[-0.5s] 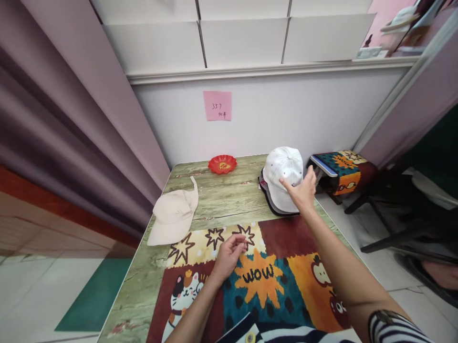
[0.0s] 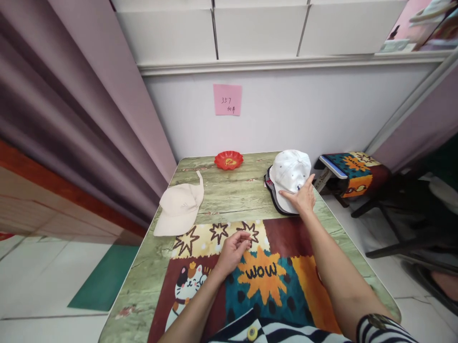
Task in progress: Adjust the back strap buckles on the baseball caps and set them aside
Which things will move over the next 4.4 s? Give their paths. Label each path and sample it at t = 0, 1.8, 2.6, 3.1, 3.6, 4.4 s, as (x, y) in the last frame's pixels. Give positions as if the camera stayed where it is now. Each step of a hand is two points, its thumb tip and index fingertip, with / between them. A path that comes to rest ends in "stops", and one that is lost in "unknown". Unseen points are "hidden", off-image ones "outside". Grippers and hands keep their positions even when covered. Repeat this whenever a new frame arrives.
beige baseball cap: (179, 207) (185, 209) (241, 219) (245, 231) (243, 209) (243, 216)
left hand: (250, 242)/(251, 238) (184, 202)/(166, 201) (234, 219)/(223, 206) (218, 200)/(226, 207) (225, 206)/(223, 206) (238, 214)/(236, 208)
right hand: (281, 191)/(316, 174) (241, 218)/(240, 216) (258, 198)/(241, 199) (263, 199)/(251, 201) (261, 209)/(258, 203) (257, 205)/(254, 204)

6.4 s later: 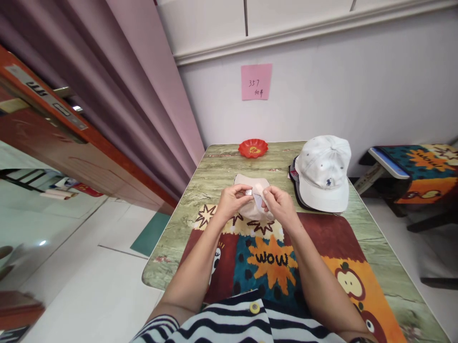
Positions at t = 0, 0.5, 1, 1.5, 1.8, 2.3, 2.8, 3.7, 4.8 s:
left hand: (255, 198)/(252, 190) (251, 198)/(252, 191) (251, 202)/(257, 197) (254, 207)/(260, 204) (252, 203)/(258, 199) (250, 202)/(255, 198) (251, 201)/(252, 197) (255, 198)/(255, 186) (249, 204)/(248, 203)
right hand: (263, 191)/(263, 200) (261, 197)/(260, 202) (261, 204)/(262, 212) (264, 205)/(263, 212) (263, 196)/(261, 201) (265, 200)/(264, 203) (261, 200)/(261, 202) (259, 200)/(259, 202) (261, 204)/(263, 209)

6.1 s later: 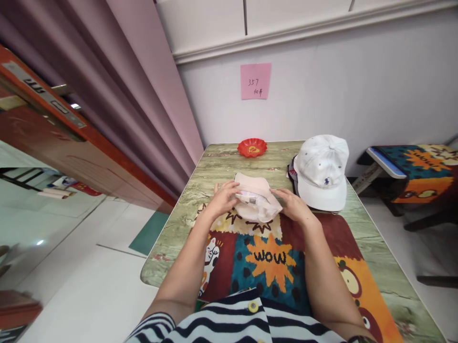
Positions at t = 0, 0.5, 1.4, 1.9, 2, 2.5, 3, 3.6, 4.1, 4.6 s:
beige baseball cap: (255, 198) (258, 212) (238, 209) (325, 146) (324, 150) (320, 168) (317, 168) (321, 171) (324, 170) (325, 168)
left hand: (237, 201)/(244, 198) (215, 180)/(239, 179) (211, 187)/(230, 186) (250, 229)/(253, 230) (249, 228)/(253, 230) (248, 228)/(251, 230) (247, 229)/(251, 230) (246, 225)/(250, 227) (252, 225)/(247, 212) (253, 225)/(248, 212)
right hand: (280, 206)/(270, 192) (284, 184)/(275, 184) (267, 220)/(262, 215) (343, 169)/(341, 169) unknown

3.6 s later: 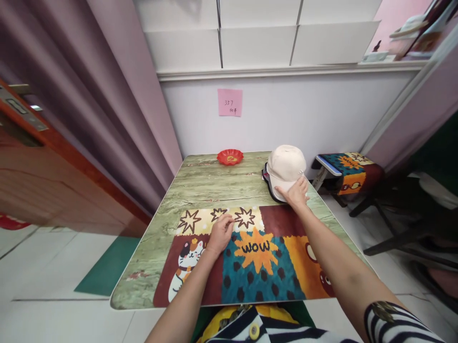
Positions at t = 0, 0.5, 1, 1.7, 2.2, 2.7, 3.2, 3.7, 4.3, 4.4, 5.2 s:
left hand: (233, 222)/(236, 224) (237, 223)/(232, 213) (239, 223)/(233, 212) (237, 224)/(232, 213) (233, 227)/(232, 216) (232, 189)/(227, 168) (226, 174)/(214, 143) (214, 178)/(211, 146) (219, 177)/(215, 150) (226, 195)/(221, 172) (227, 223)/(230, 224)
right hand: (275, 187)/(304, 176) (277, 186)/(304, 176) (277, 186)/(303, 176) (277, 187)/(303, 177) (279, 194)/(292, 181) (244, 180)/(242, 166) (244, 169)/(250, 137) (256, 166)/(255, 139) (252, 169)/(253, 144) (256, 180)/(262, 159) (297, 193)/(298, 196)

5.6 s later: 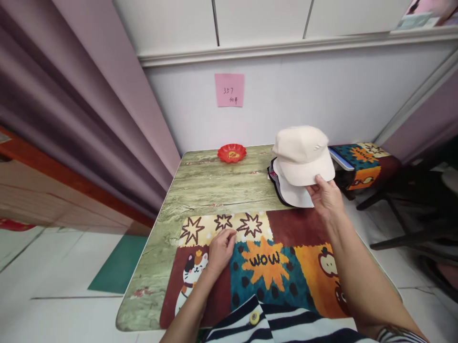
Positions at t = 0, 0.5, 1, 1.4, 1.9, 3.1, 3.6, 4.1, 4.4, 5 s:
beige baseball cap: (303, 153) (234, 200) (245, 205) (244, 207) (243, 208) (241, 206) (244, 206) (242, 203) (241, 225) (215, 180)
left hand: (234, 236)/(237, 236) (192, 201)/(210, 196) (229, 208)/(229, 202) (232, 215)/(235, 209) (235, 217)/(246, 207) (234, 212)/(232, 212) (216, 219)/(226, 206) (206, 192)/(209, 193) (212, 202)/(218, 205) (194, 198)/(193, 189)
right hand: (315, 175)/(320, 171) (265, 209)/(262, 203) (261, 193)/(265, 186) (255, 203)/(254, 194) (251, 205)/(247, 206) (256, 199)/(252, 198) (275, 207)/(264, 194) (267, 192)/(264, 185) (261, 194)/(256, 195) (260, 208)/(254, 208)

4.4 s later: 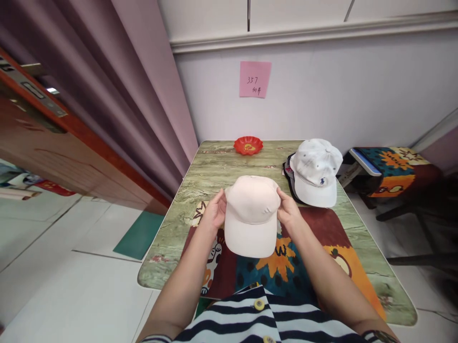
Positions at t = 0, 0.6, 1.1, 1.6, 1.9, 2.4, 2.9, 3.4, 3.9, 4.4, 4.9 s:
beige baseball cap: (251, 213) (231, 168) (198, 186) stops
white cap with small dark emblem: (316, 171) (316, 171) (316, 171) (316, 171) (316, 171) (321, 172) (319, 166) (308, 176) (279, 180) (264, 239) (260, 242)
left hand: (227, 187)/(232, 191) (211, 181)/(210, 174) (185, 197)/(182, 193) (208, 194)/(183, 185) (211, 201)/(187, 186) (222, 206)/(211, 197) (223, 206)/(213, 198) (236, 211)/(235, 208) (259, 192)/(255, 183) (248, 229)/(249, 226) (253, 242)/(263, 228)
right hand: (274, 186)/(269, 187) (272, 200)/(265, 199) (272, 203)/(266, 200) (273, 204)/(268, 200) (273, 203)/(267, 200) (331, 156)/(337, 150) (337, 146)/(339, 147) (327, 152)/(331, 155) (303, 196)/(300, 186) (286, 228)/(281, 211) (271, 229)/(266, 224)

